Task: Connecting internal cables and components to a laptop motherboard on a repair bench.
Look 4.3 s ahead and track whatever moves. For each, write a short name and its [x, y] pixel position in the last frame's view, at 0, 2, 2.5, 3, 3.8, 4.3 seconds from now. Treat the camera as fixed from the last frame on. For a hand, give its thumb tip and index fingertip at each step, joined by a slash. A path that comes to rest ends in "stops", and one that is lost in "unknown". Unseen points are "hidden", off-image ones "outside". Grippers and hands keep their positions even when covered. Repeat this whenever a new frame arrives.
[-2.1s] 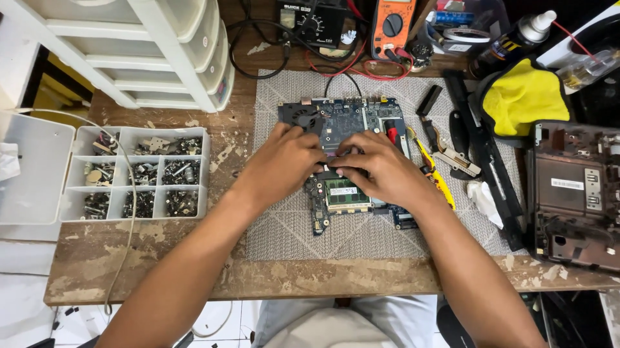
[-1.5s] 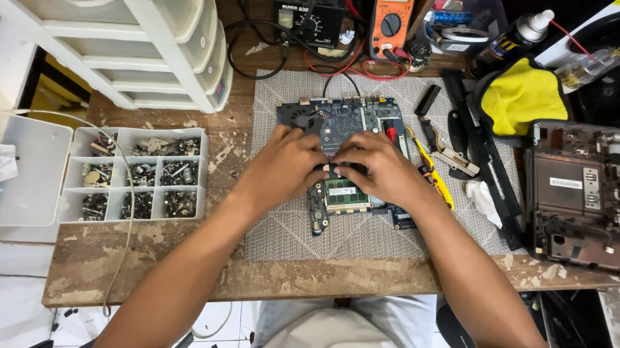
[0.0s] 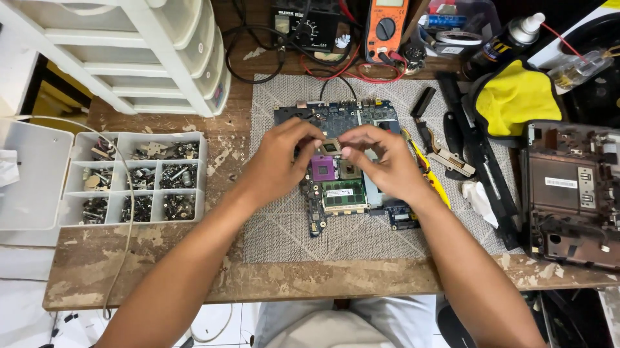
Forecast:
left hand: [315, 145]/[325, 141] [278, 220]/[304, 231] unknown
right hand: [348, 154]/[338, 141] [331, 181]/[323, 167] [331, 179]/[325, 170] [328, 175]/[321, 171] [332, 171]/[331, 175] [379, 148]/[383, 146]

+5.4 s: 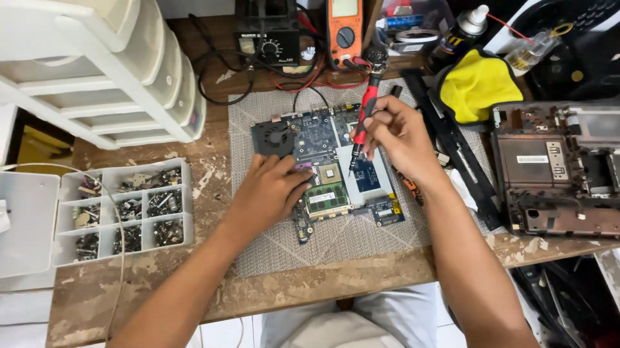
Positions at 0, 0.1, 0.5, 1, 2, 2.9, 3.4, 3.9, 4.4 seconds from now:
red and black screwdriver: [366, 108] [366, 107] [350, 121] [319, 139] [311, 136] [297, 146] [299, 148] [302, 146] [348, 124]
left hand: [306, 188]/[307, 181] [306, 188]/[307, 182] [302, 188]/[303, 168] [298, 191]/[301, 185] [298, 191]/[301, 187] [299, 193]/[298, 190] [298, 192]/[299, 188] [298, 192]/[300, 187] [300, 189]/[302, 178]
right hand: [367, 123]/[364, 114] [366, 121]/[365, 110] [348, 135]/[374, 92] [324, 151]/[333, 116] [306, 151]/[316, 114] [300, 159]/[295, 124] [300, 160]/[301, 126] [299, 159]/[307, 125] [333, 138]/[371, 99]

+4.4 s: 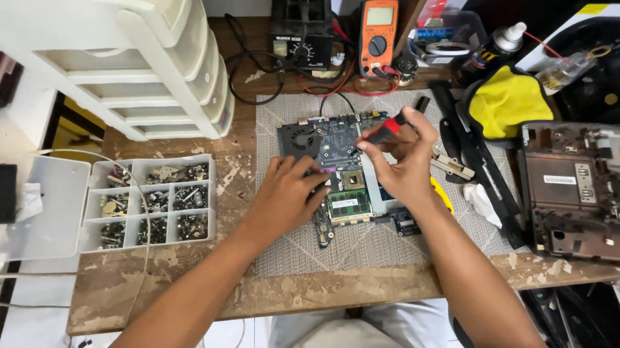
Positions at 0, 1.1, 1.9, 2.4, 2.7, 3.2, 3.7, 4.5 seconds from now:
red and black screwdriver: [382, 131] [374, 139] [410, 134] [438, 142] [441, 140] [441, 142] [437, 138] [437, 146]
left hand: [324, 193]/[326, 182] [322, 190]/[330, 175] [319, 195]/[338, 187] [326, 191]/[343, 187] [328, 191]/[339, 192] [339, 197]/[339, 193] stops
right hand: [362, 144]/[407, 108] [355, 155]/[391, 114] [404, 152]/[404, 124] [435, 159]/[439, 145] [436, 159]/[440, 146] [436, 159]/[440, 147] [433, 154]/[437, 139] [418, 188]/[428, 185]

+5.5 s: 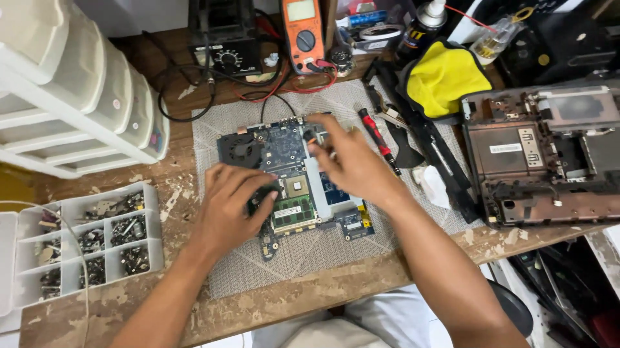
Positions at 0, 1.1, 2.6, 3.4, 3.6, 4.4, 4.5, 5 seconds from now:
orange and black screwdriver: [316, 145] [269, 170] [184, 141] [176, 150] [146, 151] [151, 133] [160, 133] [175, 136]
heatsink with copper heat pipe: [381, 102] [381, 93] [267, 149] [268, 143] [265, 148] [235, 178] [233, 179] [231, 181]
left hand: [274, 194]/[277, 178] [244, 182]/[260, 189] [235, 175]/[214, 185] [230, 178]/[215, 183] [207, 172]/[193, 188] [203, 163]/[188, 173] [209, 165]/[191, 173] [223, 173]/[205, 178]
right hand: [313, 152]/[306, 125] [378, 124]/[385, 107] [288, 168]/[288, 152] [298, 158]/[296, 135] [306, 156]/[302, 135] [276, 199]/[259, 187] [273, 199]/[256, 188] [268, 194]/[253, 192]

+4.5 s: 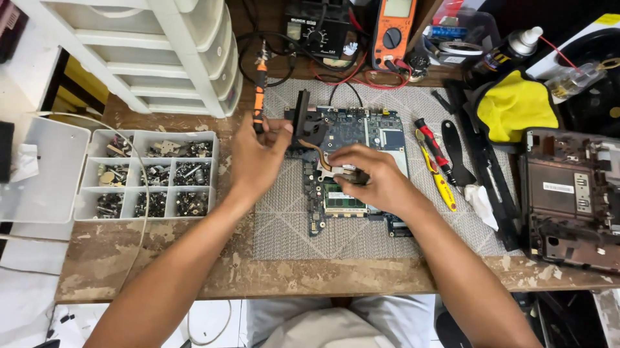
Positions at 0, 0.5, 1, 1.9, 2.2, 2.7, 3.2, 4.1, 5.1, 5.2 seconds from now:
orange and black screwdriver: [261, 89] [269, 96] [277, 100] [271, 93] [274, 95] [280, 102] [287, 110] [356, 165] [298, 142] [292, 140]
heatsink with copper heat pipe: [316, 149] [311, 152] [309, 155] [305, 157] [307, 157] [307, 157] [307, 159] [310, 164] stops
left hand: [286, 132]/[268, 135] [293, 143]/[277, 143] [294, 145]/[277, 143] [273, 141]/[273, 141] [278, 144]/[276, 144] [288, 150]/[284, 150] [290, 147]/[282, 141] [355, 208]/[343, 196] [229, 138]/[235, 142] [228, 140]/[235, 145]
right hand: [337, 179]/[326, 164] [334, 173]/[321, 168] [330, 177]/[319, 172] [325, 174]/[319, 172] [325, 174]/[322, 172] [330, 176]/[325, 171] [328, 178]/[326, 170] [347, 165]/[342, 153] [301, 152]/[294, 142] [296, 149]/[288, 140]

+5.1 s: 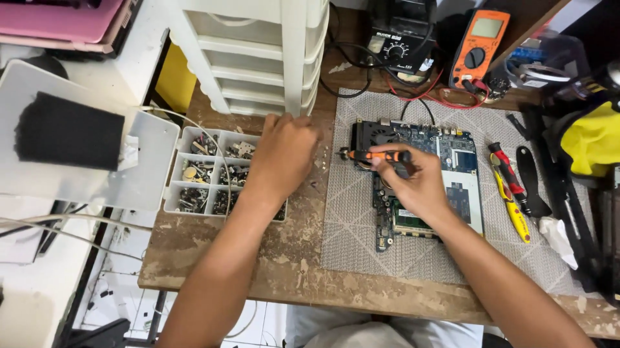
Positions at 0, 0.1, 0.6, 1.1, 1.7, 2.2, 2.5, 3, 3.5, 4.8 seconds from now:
orange and black screwdriver: [376, 156] [370, 153] [415, 149] [442, 155] [462, 157] [460, 159] [457, 159] [470, 151] [455, 155] [465, 153]
left hand: [307, 146]/[311, 150] [306, 147]/[311, 152] [346, 160]/[350, 147] [388, 175]/[398, 162] [399, 173]/[405, 169] [400, 171]/[403, 167] [396, 171]/[398, 166] [398, 196]/[403, 171] [396, 201]/[405, 180] [415, 194]/[410, 183]
right hand: [378, 167]/[373, 156] [372, 163]/[367, 153] [416, 151]/[410, 144] [447, 156]/[437, 152] [467, 154]/[456, 150] [464, 159]/[455, 154] [454, 159]/[453, 153] [464, 155]/[513, 116] [445, 162]/[479, 135] [463, 156]/[509, 129]

